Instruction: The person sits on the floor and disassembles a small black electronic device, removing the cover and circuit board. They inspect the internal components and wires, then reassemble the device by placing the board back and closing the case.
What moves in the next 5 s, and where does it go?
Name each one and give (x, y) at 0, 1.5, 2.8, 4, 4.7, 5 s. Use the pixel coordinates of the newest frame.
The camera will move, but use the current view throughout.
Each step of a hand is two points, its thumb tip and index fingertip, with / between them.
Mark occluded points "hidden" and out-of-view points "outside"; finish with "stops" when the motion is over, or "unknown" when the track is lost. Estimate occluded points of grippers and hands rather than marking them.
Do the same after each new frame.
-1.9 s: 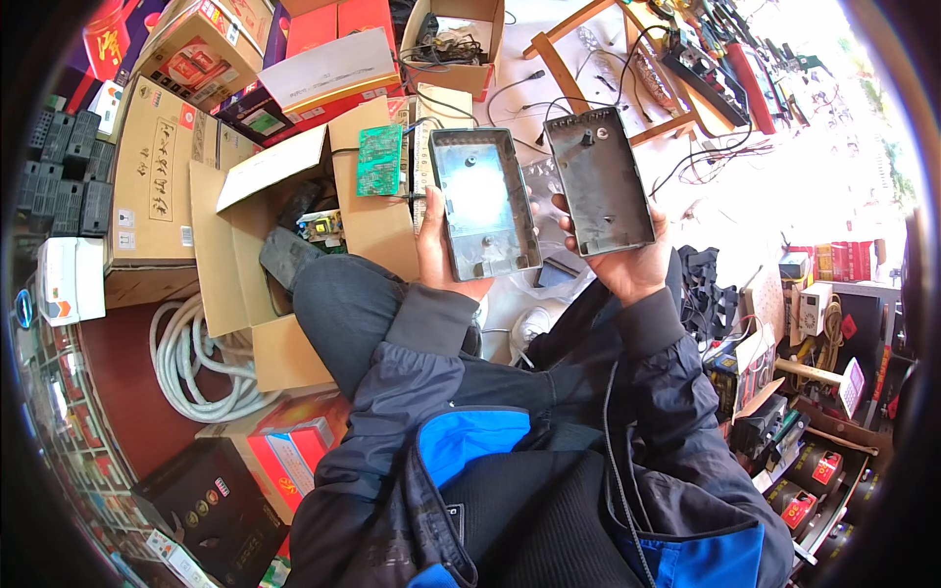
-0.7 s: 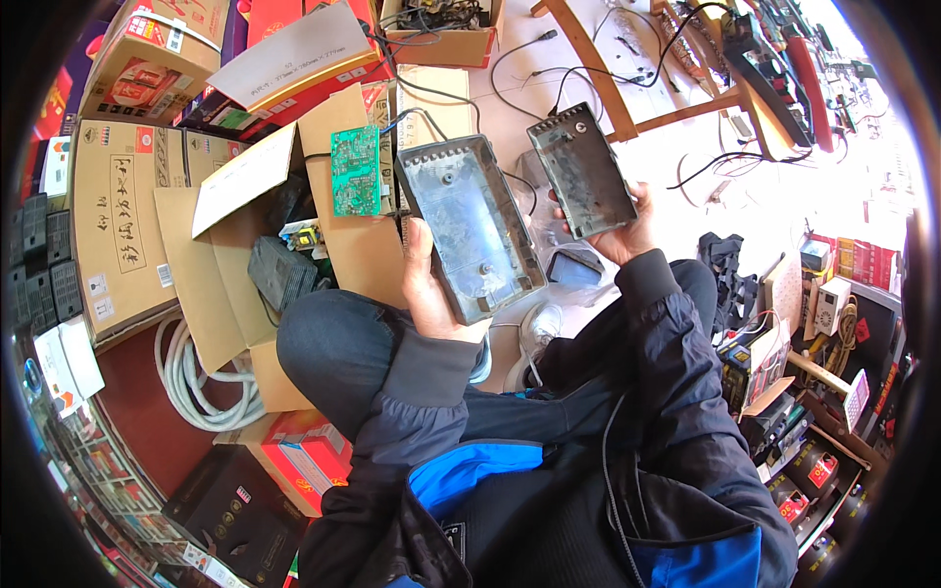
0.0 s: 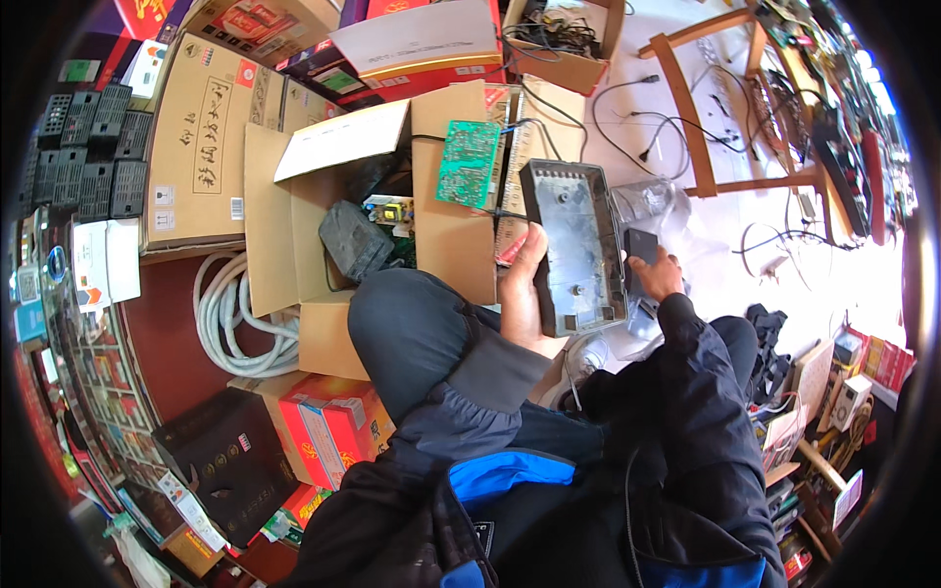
deep black plastic case half: (575, 247) (582, 176) (626, 225) (600, 211) (619, 225) (658, 307)
black plastic case cover: (640, 259) (646, 324) (646, 324) (646, 324) (646, 324) hidden
circuit board with attached cables: (468, 163) (715, 277) (731, 240) (684, 295) (750, 333) (746, 318)
left hand: (525, 220)/(579, 212) (526, 146)/(587, 141) (557, 155)/(661, 177) (552, 144)/(648, 172) (584, 168)/(640, 195) (634, 264)/(680, 279)
right hand: (634, 261)/(661, 248) (773, 221)/(755, 198) (801, 174)/(784, 188) (705, 330)/(698, 306) (783, 345)/(765, 337) (764, 354)/(744, 346)

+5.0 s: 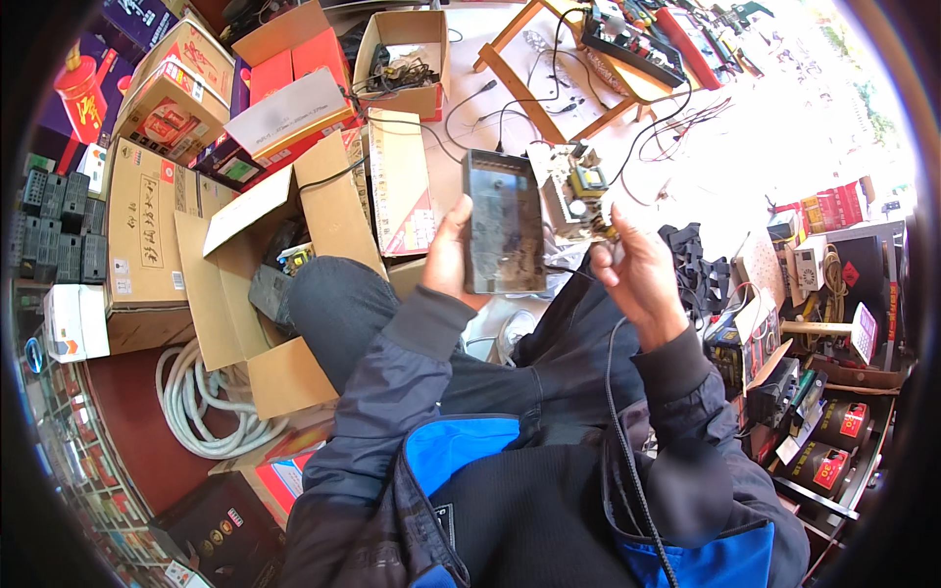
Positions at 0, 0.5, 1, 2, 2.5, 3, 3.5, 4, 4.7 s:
deep black plastic case half: (504, 222) (499, 248) stops
circuit board with attached cables: (584, 191) (515, 232) (512, 229) (589, 226) (512, 245) (510, 245) (510, 243) (512, 233) (511, 241)
left hand: (460, 194)/(517, 196) (493, 224)/(535, 229) (506, 235)/(520, 219) (463, 202)/(506, 213) (470, 206)/(510, 214) (470, 206)/(505, 210) (472, 205)/(510, 208) stops
right hand: (621, 210)/(601, 216) (543, 258)/(527, 256) (541, 257)/(544, 207) (606, 243)/(601, 208) (524, 265)/(526, 232) (520, 265)/(522, 231) (525, 262)/(527, 228) (525, 238)/(525, 217) (522, 242)/(521, 219)

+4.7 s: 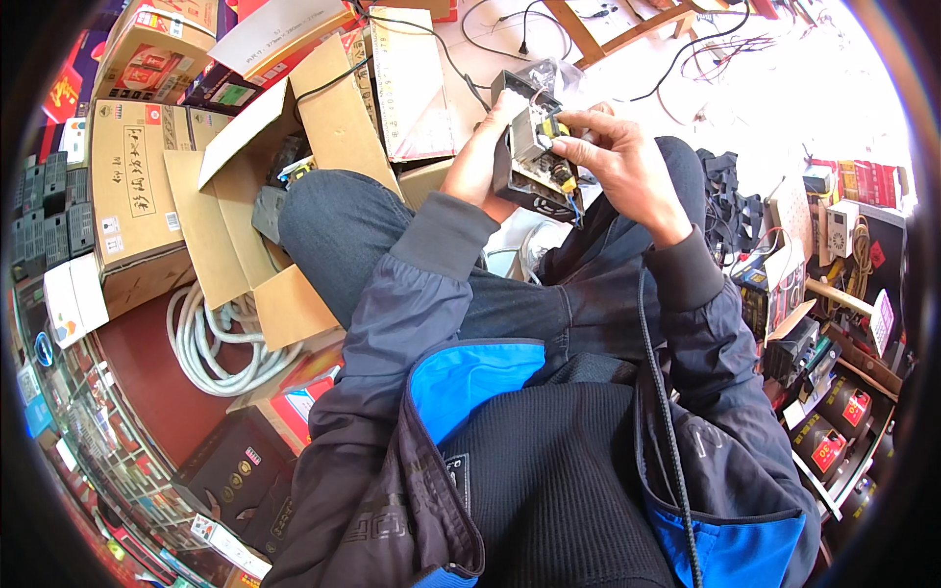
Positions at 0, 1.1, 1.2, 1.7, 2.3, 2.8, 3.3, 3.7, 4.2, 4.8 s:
deep black plastic case half: (532, 150) (529, 148) (530, 146) (530, 144) (535, 144) (535, 144) (535, 147) (513, 129) (500, 120) (482, 112)
circuit board with attached cables: (543, 144) (544, 139) (543, 137) (541, 137) (544, 136) (543, 135) (541, 139) (513, 114) (500, 107) (485, 99)
left hand: (498, 95)/(545, 107) (502, 98)/(540, 101) (504, 99)/(542, 103) (508, 109)/(540, 113) (523, 112)/(553, 121) (524, 121)/(552, 121) (529, 134)/(548, 132) (491, 110)/(533, 95) (481, 107)/(515, 90) (465, 101)/(494, 73)
right hand: (556, 145)/(554, 119) (558, 145)/(564, 119) (556, 144)/(560, 117) (554, 152)/(558, 115) (561, 148)/(566, 114) (560, 148)/(565, 112) (558, 148)/(560, 113) (562, 209)/(561, 161) (588, 181)/(573, 169) (584, 207)/(543, 168)

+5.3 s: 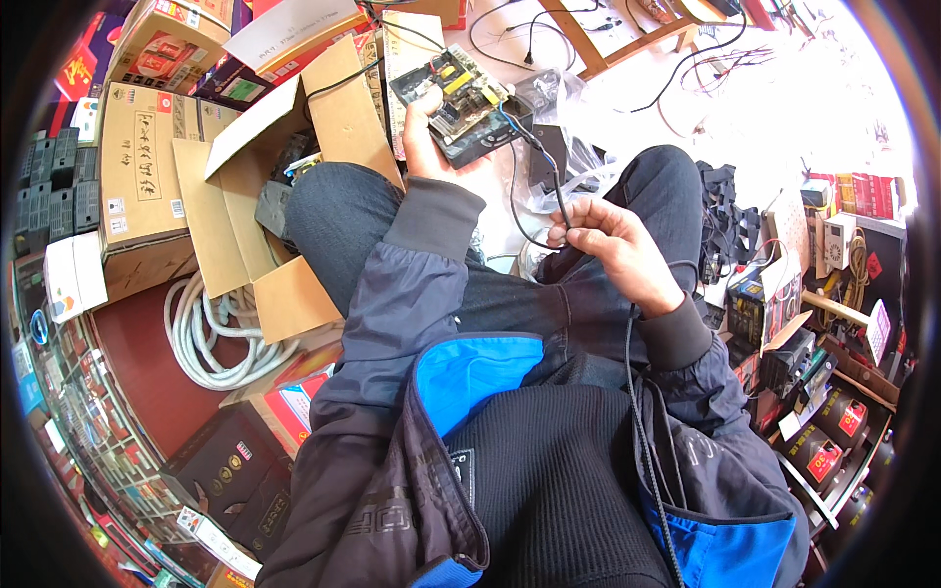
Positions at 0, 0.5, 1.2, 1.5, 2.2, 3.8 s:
deep black plastic case half: (462, 109) (489, 111) (472, 105) (476, 107) (536, 150) (542, 153)
circuit board with attached cables: (460, 93) (492, 93) (477, 88) (483, 92) (549, 139) (548, 140)
left hand: (430, 93)/(455, 71) (479, 98)/(509, 79) (458, 103)/(490, 64) (462, 101)/(498, 69) (517, 129)/(554, 127) (494, 110)/(554, 119)
right hand: (571, 233)/(555, 218) (531, 215)/(491, 198) (514, 218)/(504, 226) (504, 230)/(500, 240) (567, 172)/(576, 123) (566, 165)/(571, 130)

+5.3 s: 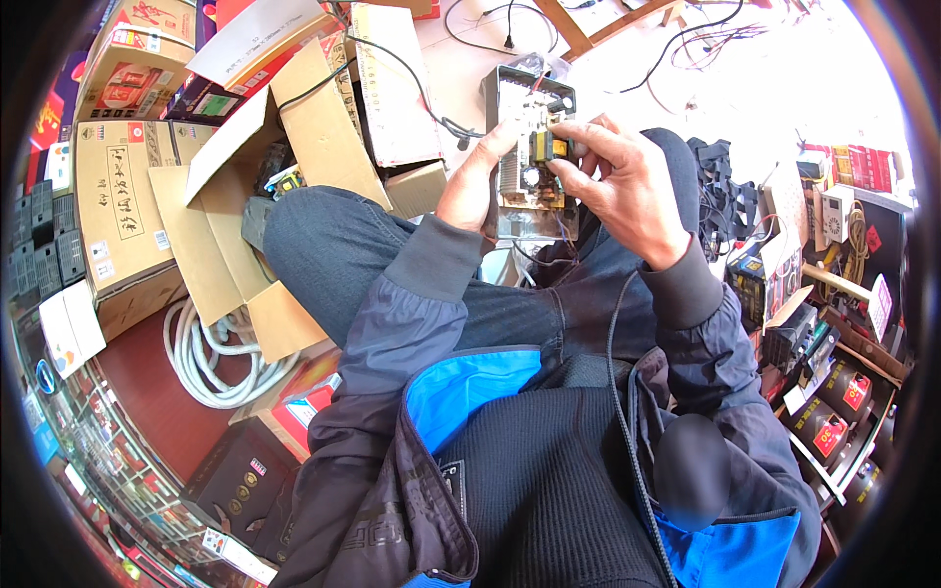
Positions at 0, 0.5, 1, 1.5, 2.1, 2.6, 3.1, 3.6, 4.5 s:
deep black plastic case half: (531, 154) (530, 160) (526, 162) (526, 166) (526, 175) (524, 173) (524, 170) (506, 149) (503, 154)
circuit board with attached cables: (535, 148) (533, 153) (529, 153) (530, 155) (530, 164) (530, 163) (527, 160) (506, 141) (503, 144)
left hand: (504, 125)/(538, 125) (508, 149)/(535, 137) (501, 159)/(535, 137) (507, 161)/(537, 134) (507, 175)/(535, 143) (512, 176)/(535, 137) (503, 158)/(533, 136) (473, 115)/(533, 108) (473, 147)/(515, 89)
right hand: (560, 169)/(555, 134) (554, 170)/(549, 136) (556, 179)/(544, 138) (559, 182)/(550, 146) (559, 193)/(550, 155) (560, 192)/(551, 152) (555, 181)/(545, 146) (569, 167)/(568, 126) (567, 191)/(569, 168)

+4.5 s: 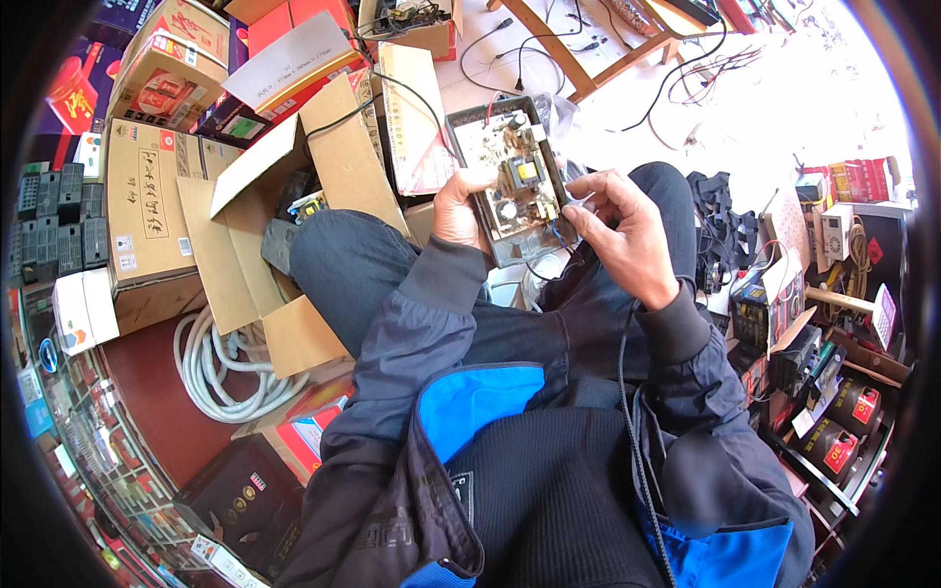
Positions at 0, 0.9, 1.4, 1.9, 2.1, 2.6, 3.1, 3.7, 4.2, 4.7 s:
deep black plastic case half: (513, 182) (505, 179) (479, 163) (455, 152) (458, 154) (459, 156) (463, 157) (473, 161) (483, 170) (514, 167)
circuit board with attached cables: (513, 173) (505, 172) (478, 157) (453, 147) (457, 148) (458, 150) (461, 151) (473, 156) (484, 164) (517, 160)
left hand: (487, 174)/(523, 126) (474, 156)/(520, 132) (438, 140)/(477, 110) (418, 132)/(443, 104) (423, 133)/(449, 104) (423, 137)/(451, 108) (424, 141)/(454, 106) (429, 143)/(480, 102) (412, 142)/(494, 114) (475, 138)/(495, 131)
right hand: (569, 217)/(571, 196) (571, 200)/(569, 179) (574, 258)/(550, 207) (540, 248)/(515, 239) (507, 254)/(504, 258) (493, 244)/(498, 259) (492, 254)/(495, 273) (495, 272)/(496, 275) (542, 273)/(533, 245) (553, 221)/(532, 192)

